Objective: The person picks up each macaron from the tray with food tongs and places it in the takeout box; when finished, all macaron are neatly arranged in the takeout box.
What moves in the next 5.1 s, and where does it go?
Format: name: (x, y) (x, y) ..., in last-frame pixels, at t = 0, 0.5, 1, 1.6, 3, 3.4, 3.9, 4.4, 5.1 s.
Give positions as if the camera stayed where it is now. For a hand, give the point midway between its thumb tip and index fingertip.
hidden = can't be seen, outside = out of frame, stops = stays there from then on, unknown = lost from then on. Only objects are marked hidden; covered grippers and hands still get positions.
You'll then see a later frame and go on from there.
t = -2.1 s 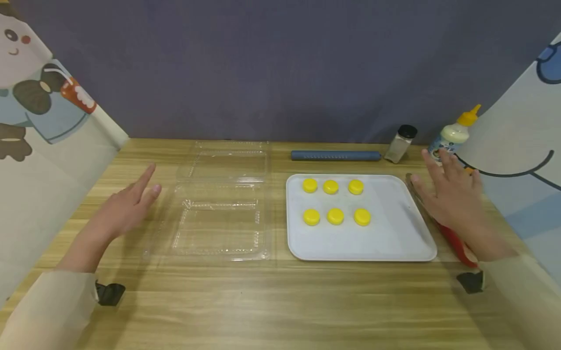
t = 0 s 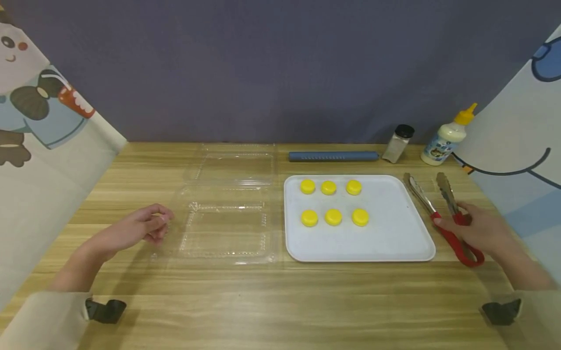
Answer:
red-handled metal tongs: (445, 218) (446, 218) (446, 217) (445, 209) (440, 188) (427, 192) (411, 207) (405, 216) (400, 216)
right hand: (458, 213) (456, 217) (453, 226) (460, 214) (468, 199) (454, 201) (432, 215) (426, 222) (421, 222)

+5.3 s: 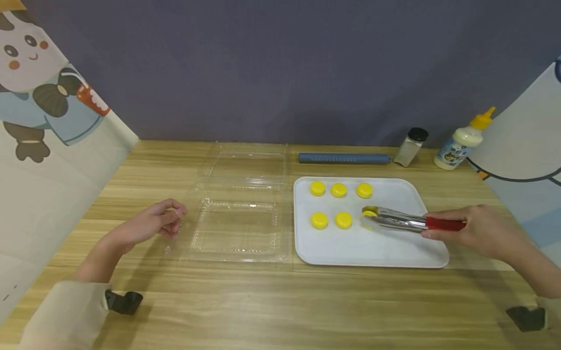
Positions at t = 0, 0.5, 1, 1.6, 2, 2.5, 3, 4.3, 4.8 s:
red-handled metal tongs: (413, 221) (412, 214) (395, 202) (352, 189) (324, 187) (286, 190) (250, 197) (245, 194) (286, 186)
yellow macaron: (370, 216) (370, 205) (352, 195) (311, 186) (285, 187) (255, 191) (224, 200) (210, 212) (210, 212)
right hand: (433, 228) (432, 222) (415, 210) (371, 196) (339, 194) (303, 197) (266, 201) (260, 198) (301, 191)

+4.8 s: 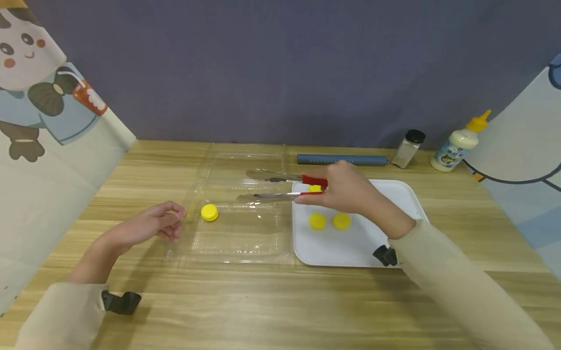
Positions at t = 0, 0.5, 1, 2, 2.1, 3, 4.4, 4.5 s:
red-handled metal tongs: (287, 187) (345, 190) (372, 204) (383, 220) (382, 221) (382, 221) (341, 194) (330, 196)
yellow macaron: (342, 222) (342, 222) (342, 222) (342, 222) (342, 222) (342, 219) (302, 195) (292, 197)
right hand: (301, 191) (360, 197) (391, 211) (400, 228) (400, 228) (399, 228) (357, 200) (346, 201)

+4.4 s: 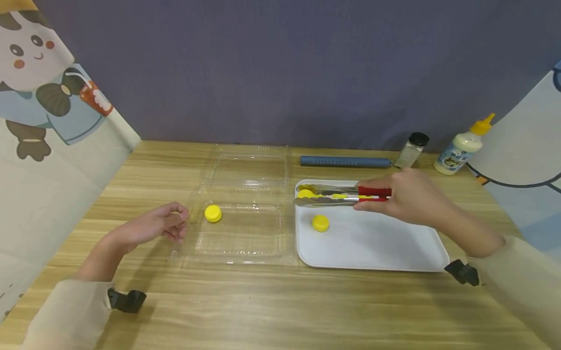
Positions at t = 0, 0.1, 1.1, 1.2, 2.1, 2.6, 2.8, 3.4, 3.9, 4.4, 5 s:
red-handled metal tongs: (345, 195) (334, 197) (266, 204) (264, 204) (258, 205) (267, 200) (280, 195) (327, 196) (355, 204) (360, 219) (357, 224)
yellow macaron: (306, 196) (296, 198) (239, 209) stops
right hand: (361, 202) (349, 202) (282, 210) (279, 210) (277, 215) (283, 202) (295, 200) (341, 202) (370, 211) (376, 225) (373, 231)

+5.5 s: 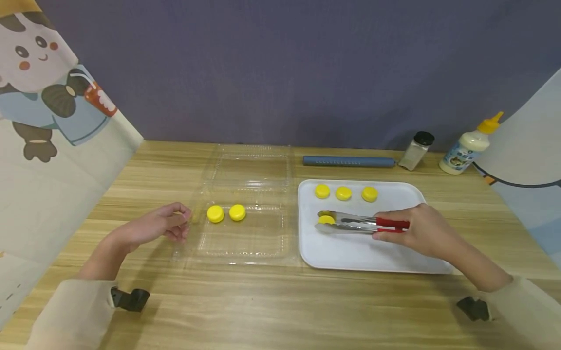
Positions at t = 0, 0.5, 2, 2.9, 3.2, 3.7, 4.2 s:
red-handled metal tongs: (364, 223) (363, 207) (284, 202) (283, 207) (286, 205) (283, 204) (293, 201)
yellow macaron: (326, 222) (324, 206) (259, 207) (264, 213) (264, 213) stops
right hand: (380, 231) (382, 216) (300, 209) (304, 213) (308, 213) (300, 209) (309, 205)

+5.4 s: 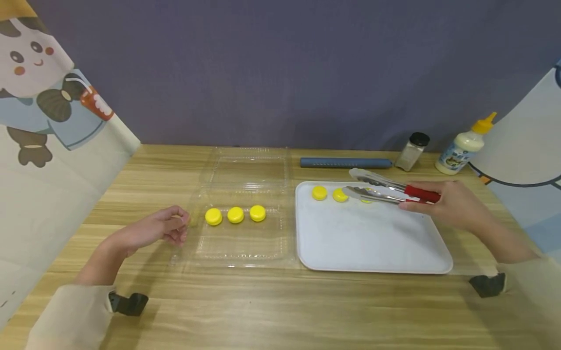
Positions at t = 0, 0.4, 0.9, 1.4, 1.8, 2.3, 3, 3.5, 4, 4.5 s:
red-handled metal tongs: (394, 191) (402, 192) (400, 197) (398, 198) (400, 194) (387, 190) (340, 193) (295, 205) (256, 219) (238, 229)
yellow macaron: (366, 196) (366, 196) (367, 194) (367, 192) (368, 188) (352, 183) (303, 189) (264, 205) (230, 223) (215, 233)
right hand: (411, 197) (419, 199) (416, 202) (414, 204) (416, 200) (404, 196) (355, 201) (313, 211) (273, 223) (254, 232)

